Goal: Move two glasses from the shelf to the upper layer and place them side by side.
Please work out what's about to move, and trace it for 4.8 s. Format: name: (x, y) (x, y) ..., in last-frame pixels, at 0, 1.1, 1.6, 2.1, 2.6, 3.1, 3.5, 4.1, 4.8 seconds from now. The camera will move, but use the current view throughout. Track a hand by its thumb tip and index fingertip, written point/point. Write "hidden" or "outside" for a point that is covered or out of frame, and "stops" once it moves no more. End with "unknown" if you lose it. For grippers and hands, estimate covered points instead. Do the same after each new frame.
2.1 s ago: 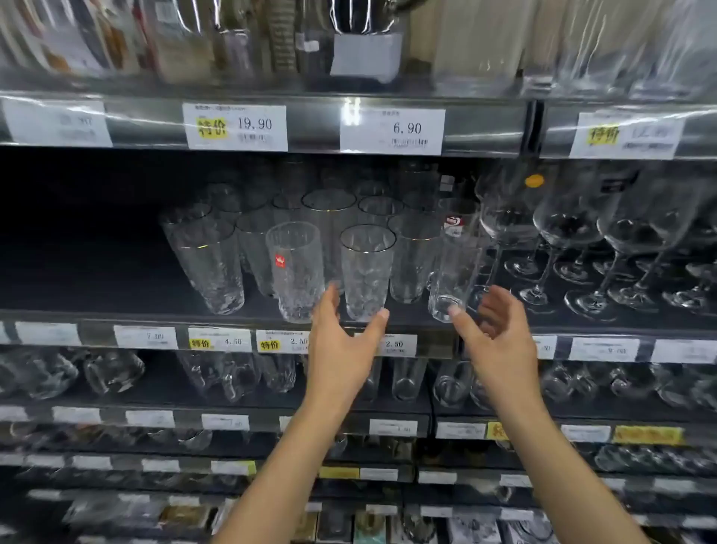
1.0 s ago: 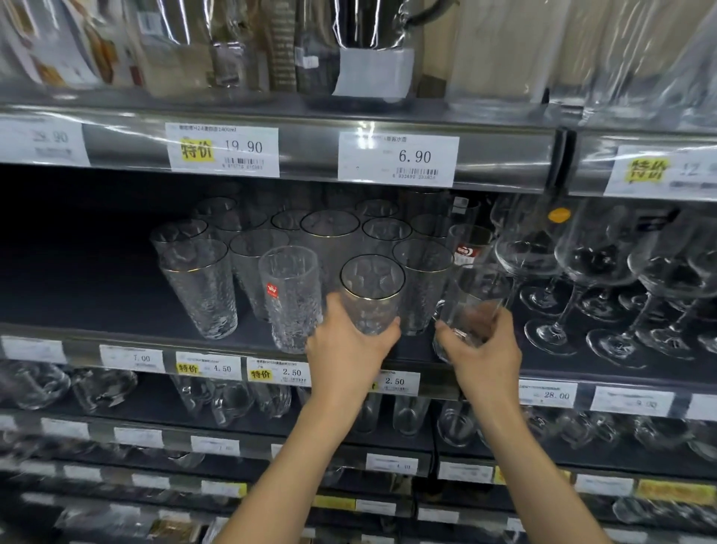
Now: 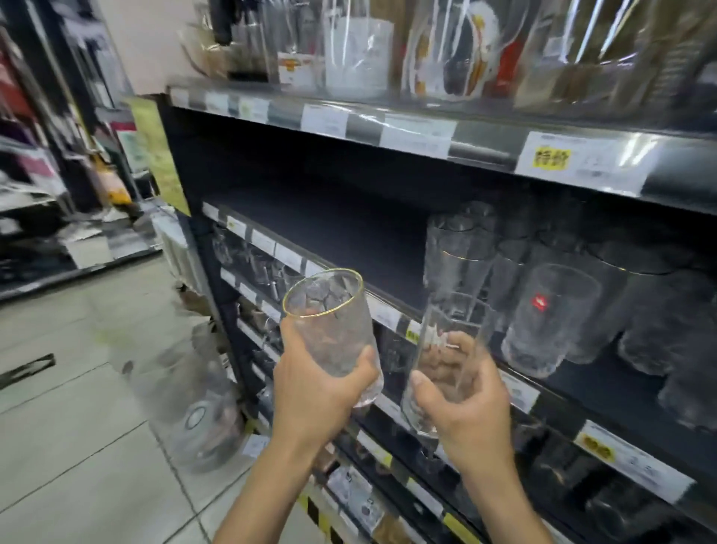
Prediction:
gold-rimmed dimpled glass: (335, 334) (200, 189) (239, 172) (259, 164) (272, 162) (287, 161) (307, 163) stops
tall clear faceted glass: (446, 361) (251, 208) (268, 181) (278, 175) (298, 172) (321, 171) (328, 169) stops
left hand: (376, 351)/(333, 306) (221, 199)/(216, 188) (255, 176)/(251, 171) (272, 172)/(266, 161) (284, 173)/(280, 165) (298, 175)/(295, 161) (317, 178)/(316, 164) stops
right hand: (410, 378)/(439, 341) (243, 214)/(260, 202) (257, 181)/(286, 175) (272, 178)/(291, 171) (292, 177)/(309, 174) (314, 179)/(335, 177) (319, 176)/(342, 173) (326, 180)/(343, 180) (326, 181)/(342, 181)

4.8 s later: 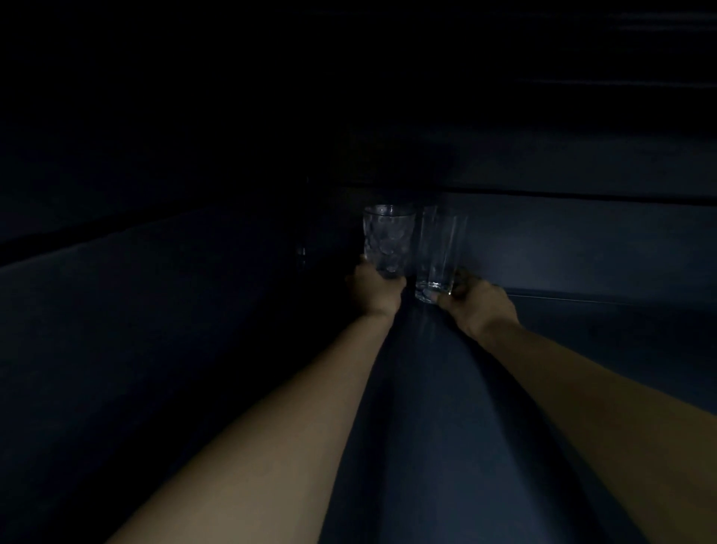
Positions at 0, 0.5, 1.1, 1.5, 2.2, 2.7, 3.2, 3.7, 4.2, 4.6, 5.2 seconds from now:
left hand: (400, 278)/(380, 263) (392, 273)/(370, 263) (394, 275)/(382, 259) (397, 276)/(381, 265) (520, 352)/(505, 337) unknown
right hand: (428, 291)/(445, 281) (417, 291)/(440, 276) (416, 290)/(438, 278) (417, 289)/(443, 283) (629, 415)/(624, 387) unknown

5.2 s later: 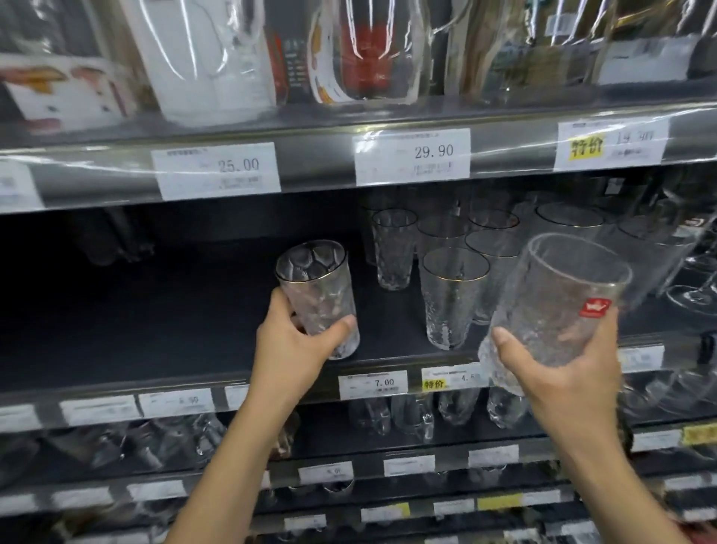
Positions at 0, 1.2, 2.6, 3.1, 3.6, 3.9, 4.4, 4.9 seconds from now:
dimpled glass with dark rim: (320, 299) outside (29, 242) (37, 238) stops
textured glass with red sticker: (552, 316) (76, 318) (135, 241) (133, 235) (139, 231) stops
left hand: (352, 319)/(319, 287) outside (53, 246)/(32, 244) (61, 240)/(43, 239) (63, 239)/(46, 237) (68, 242)/(49, 237) (76, 247)/(51, 239) (75, 247)/(52, 240)
right hand: (490, 332)/(555, 296) (49, 331)/(99, 291) (123, 250)/(166, 237) (125, 243)/(156, 233) (136, 239)/(167, 234) (142, 240)/(173, 234) (146, 240)/(175, 236) (148, 241)/(176, 237)

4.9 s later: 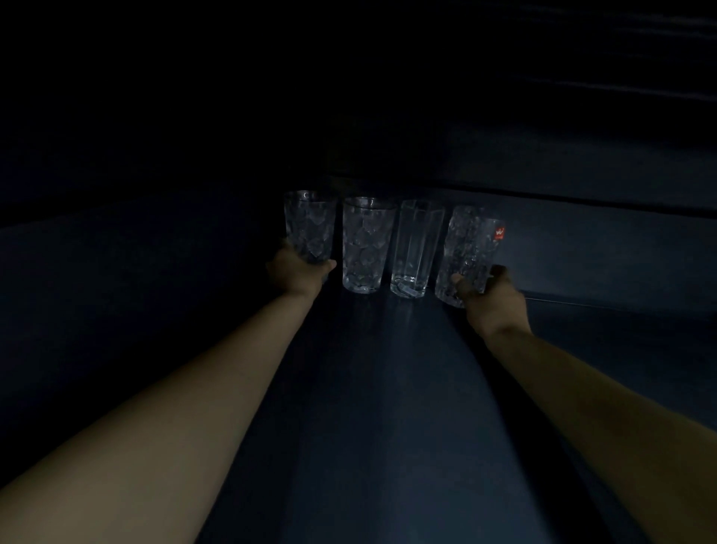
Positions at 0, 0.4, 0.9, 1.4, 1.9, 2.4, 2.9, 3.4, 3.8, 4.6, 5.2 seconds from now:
left hand: (335, 260)/(300, 243) (333, 262)/(298, 244) (321, 283)/(302, 276) (477, 357)/(482, 341) unknown
right hand: (455, 273)/(480, 274) (456, 273)/(479, 274) (470, 290)/(491, 285) (674, 406)/(662, 398) unknown

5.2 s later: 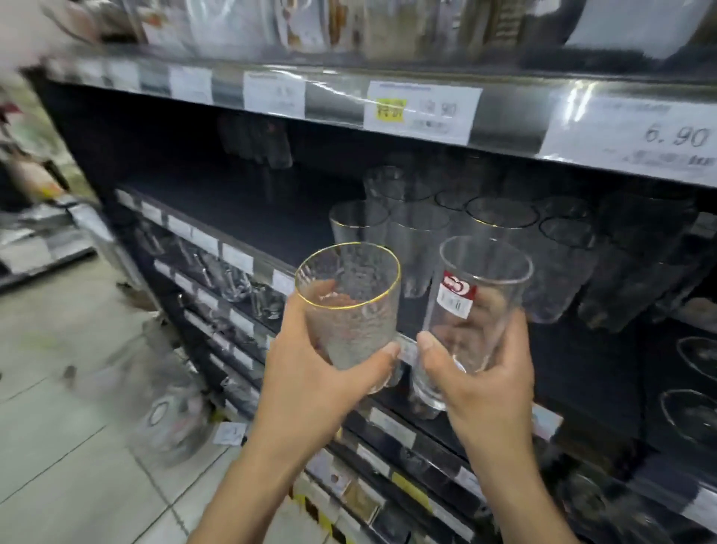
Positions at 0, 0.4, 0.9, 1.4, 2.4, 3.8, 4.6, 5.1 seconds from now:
gold-rimmed hammered glass: (352, 314) (160, 288) (113, 222) (155, 180) (277, 160) (322, 152) stops
tall smooth glass with barcode label: (468, 322) (253, 288) (196, 236) (226, 193) (292, 165) (337, 154) stops
left hand: (401, 357)/(348, 287) (205, 311)/(152, 261) (136, 239)/(111, 209) (163, 189)/(154, 167) (274, 172)/(276, 159) (314, 167)/(316, 158) (315, 167)/(319, 161) (316, 166)/(322, 159)
right hand: (412, 343)/(457, 299) (208, 308)/(252, 262) (168, 242)/(198, 214) (205, 187)/(228, 176) (271, 163)/(298, 160) (322, 169)/(337, 169) (327, 169)/(340, 168) (329, 170)/(343, 170)

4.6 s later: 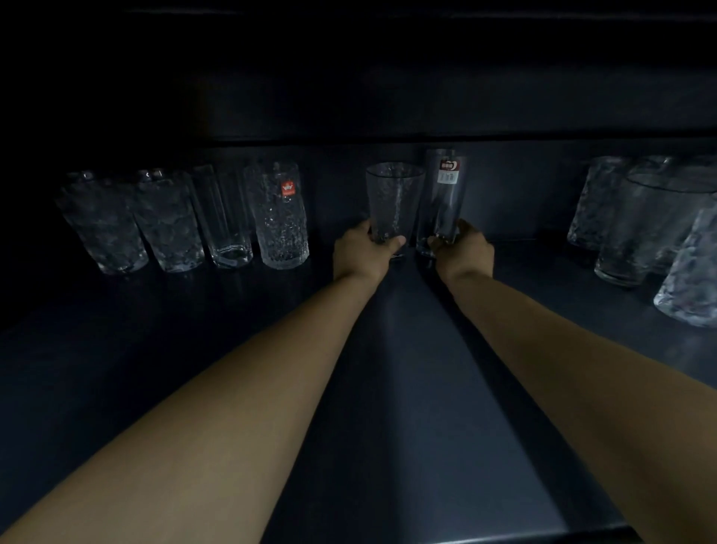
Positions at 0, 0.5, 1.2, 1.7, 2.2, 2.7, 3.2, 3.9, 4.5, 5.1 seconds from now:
left hand: (402, 237)/(386, 226) (408, 235)/(386, 221) (405, 237)/(385, 223) (406, 238)/(385, 228) (401, 261)/(391, 263) (699, 424)/(698, 414) outside outside outside outside
right hand: (433, 235)/(444, 228) (435, 235)/(449, 229) (433, 236)/(447, 231) (432, 236)/(445, 231) (448, 263)/(461, 251) outside unknown

